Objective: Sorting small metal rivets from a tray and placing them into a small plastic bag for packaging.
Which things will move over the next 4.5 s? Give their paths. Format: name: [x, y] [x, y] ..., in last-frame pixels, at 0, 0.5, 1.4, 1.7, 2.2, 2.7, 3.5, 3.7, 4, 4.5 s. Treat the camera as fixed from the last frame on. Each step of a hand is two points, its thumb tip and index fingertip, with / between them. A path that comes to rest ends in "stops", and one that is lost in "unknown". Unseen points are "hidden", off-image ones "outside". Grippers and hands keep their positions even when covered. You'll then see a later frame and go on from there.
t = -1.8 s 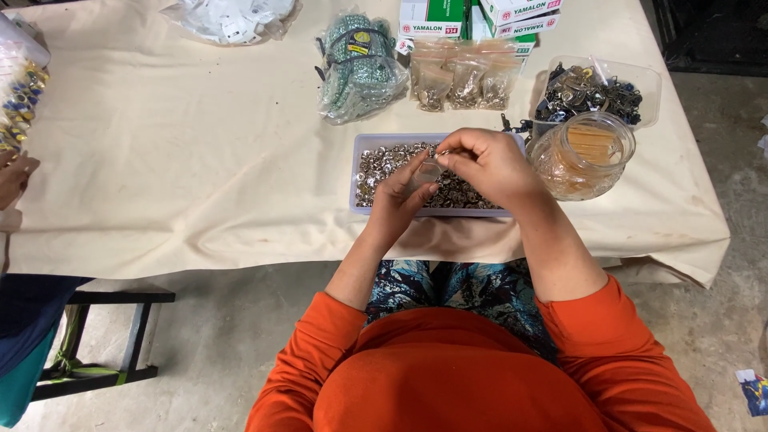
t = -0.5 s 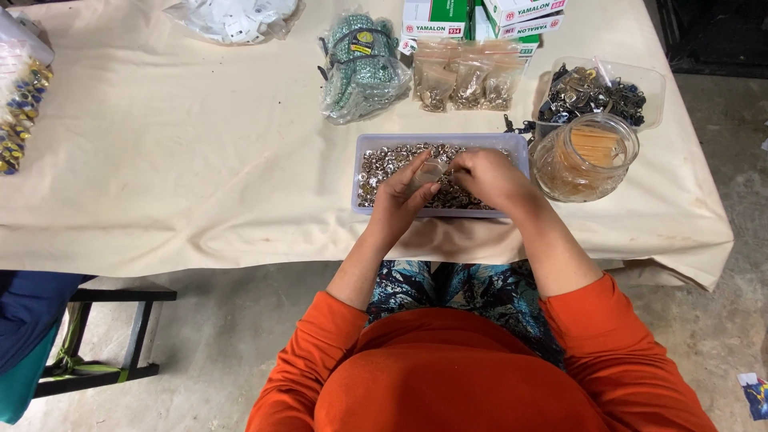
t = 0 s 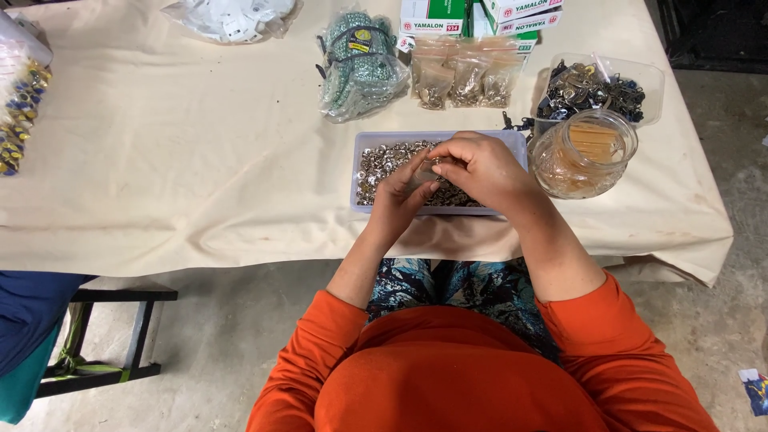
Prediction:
small clear plastic zip bag: [425, 173] [427, 172] [428, 171] [427, 172] [427, 172] [427, 172] [448, 158] [491, 93] [480, 95] [467, 85]
left hand: [439, 185]/[430, 149] [438, 186]/[429, 149] [438, 185]/[429, 151] [439, 185]/[429, 151] [441, 185]/[430, 149] [443, 183]/[433, 147] [443, 198]/[405, 133] [425, 202]/[387, 158] [435, 214]/[411, 183] [432, 209]/[408, 178]
right hand: [437, 166]/[433, 157] [466, 201]/[474, 186] [451, 152]/[441, 146] [439, 150]/[429, 145] [445, 152]/[433, 146] [441, 156]/[429, 152] [469, 151]/[466, 146] [505, 86]/[512, 80] [482, 97]/[490, 91] [477, 87]/[481, 81]

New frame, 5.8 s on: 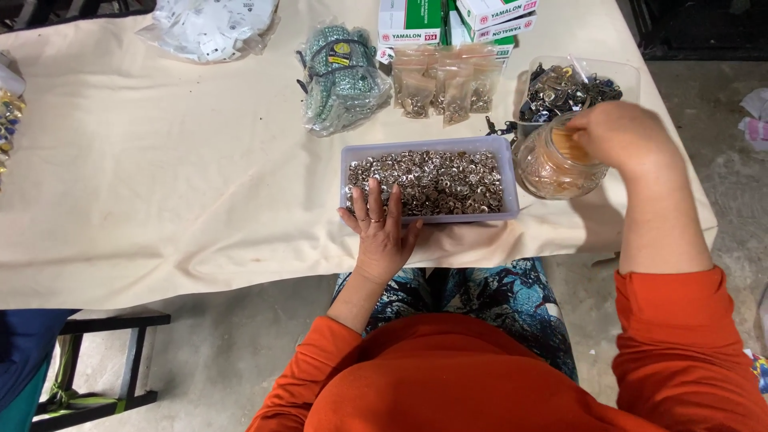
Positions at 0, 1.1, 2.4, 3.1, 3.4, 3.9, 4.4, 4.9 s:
small clear plastic zip bag: hidden [603, 134] [446, 226] [447, 249] [445, 259] [443, 263] [440, 308] [434, 276]
left hand: [421, 219]/[397, 188] [415, 214]/[392, 185] [438, 215]/[441, 211] [449, 245]/[454, 237] [448, 252]/[452, 252] [447, 257]/[452, 246] [454, 318]/[468, 287] [444, 285]/[450, 253]
right hand: [584, 137]/[562, 133] [599, 124]/[603, 120] [480, 235]/[471, 226] [453, 246]/[452, 242] [453, 259]/[451, 254] [454, 263]/[450, 261] [447, 313]/[460, 324] [459, 249]/[439, 235]

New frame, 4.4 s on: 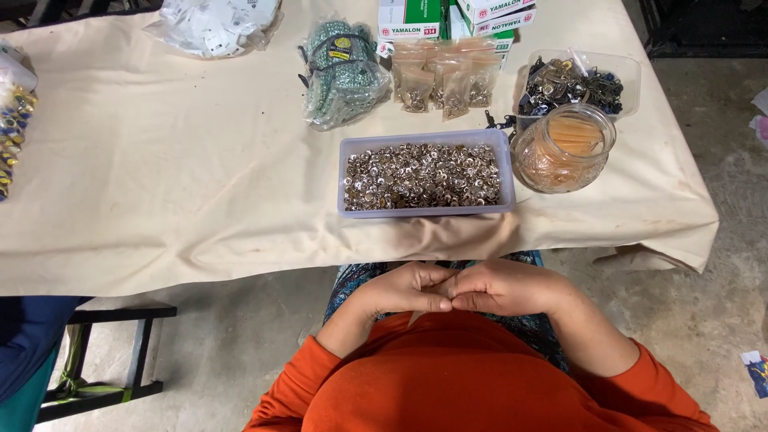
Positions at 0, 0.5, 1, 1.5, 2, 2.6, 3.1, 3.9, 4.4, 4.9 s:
small clear plastic zip bag: [434, 298] [429, 266] [429, 263] [437, 266] [415, 243] [393, 173] [401, 172] stops
left hand: [449, 308]/[464, 279] [439, 275]/[446, 244] [440, 273]/[445, 235] [444, 277]/[450, 240] [424, 259]/[429, 223] [407, 181]/[391, 148] [416, 184]/[401, 148] stops
right hand: [439, 302]/[453, 313] [453, 239]/[434, 225] [472, 156]/[470, 164] [410, 188]/[391, 176] [450, 171]/[447, 173] [453, 175]/[440, 165] [441, 162]/[434, 153] [417, 165]/[410, 163] [421, 168]/[409, 164] [421, 159]/[414, 159]

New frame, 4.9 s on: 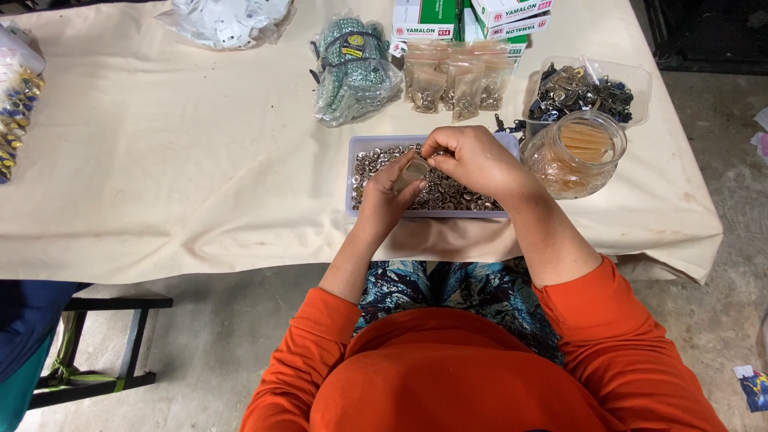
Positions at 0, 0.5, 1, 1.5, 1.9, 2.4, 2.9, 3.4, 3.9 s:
right hand: [435, 160]/[427, 159] [432, 164]/[419, 159] [457, 184]/[446, 167] [458, 163]/[452, 158] [446, 154]/[441, 144] [434, 153]/[427, 144] [428, 159]/[422, 150] stops

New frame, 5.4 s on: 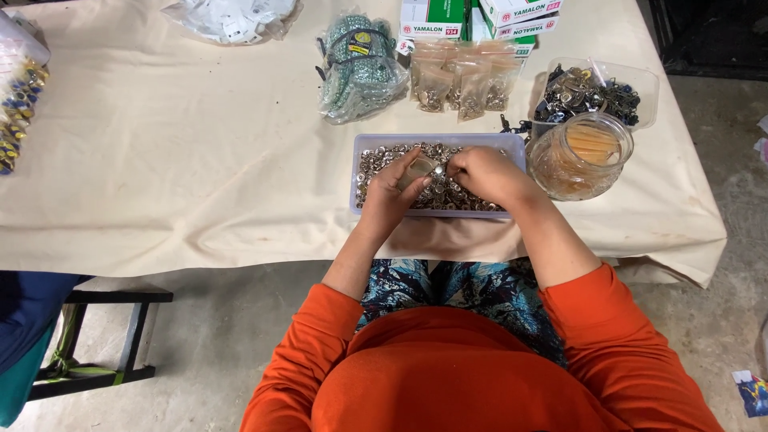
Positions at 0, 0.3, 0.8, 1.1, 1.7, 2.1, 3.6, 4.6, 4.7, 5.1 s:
right hand: [460, 180]/[452, 176] [458, 160]/[453, 154] [440, 158]/[424, 149] [437, 152]/[425, 149] [436, 153]/[423, 151] [438, 193]/[431, 182] [439, 158]/[435, 154] [431, 157]/[423, 156] [434, 150]/[423, 151] [438, 180]/[436, 164]

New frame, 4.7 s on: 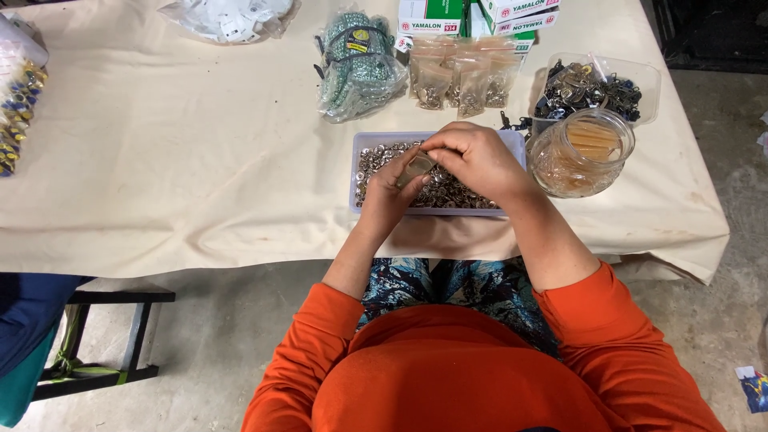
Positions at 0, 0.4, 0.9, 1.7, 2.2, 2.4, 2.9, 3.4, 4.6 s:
right hand: [435, 147]/[423, 148] [438, 177]/[437, 161] [461, 153]/[458, 146] [458, 154]/[455, 151] [435, 156]/[427, 155] [433, 155]/[427, 153] [441, 151]/[435, 150] [457, 172]/[447, 167] [437, 161]/[426, 152]

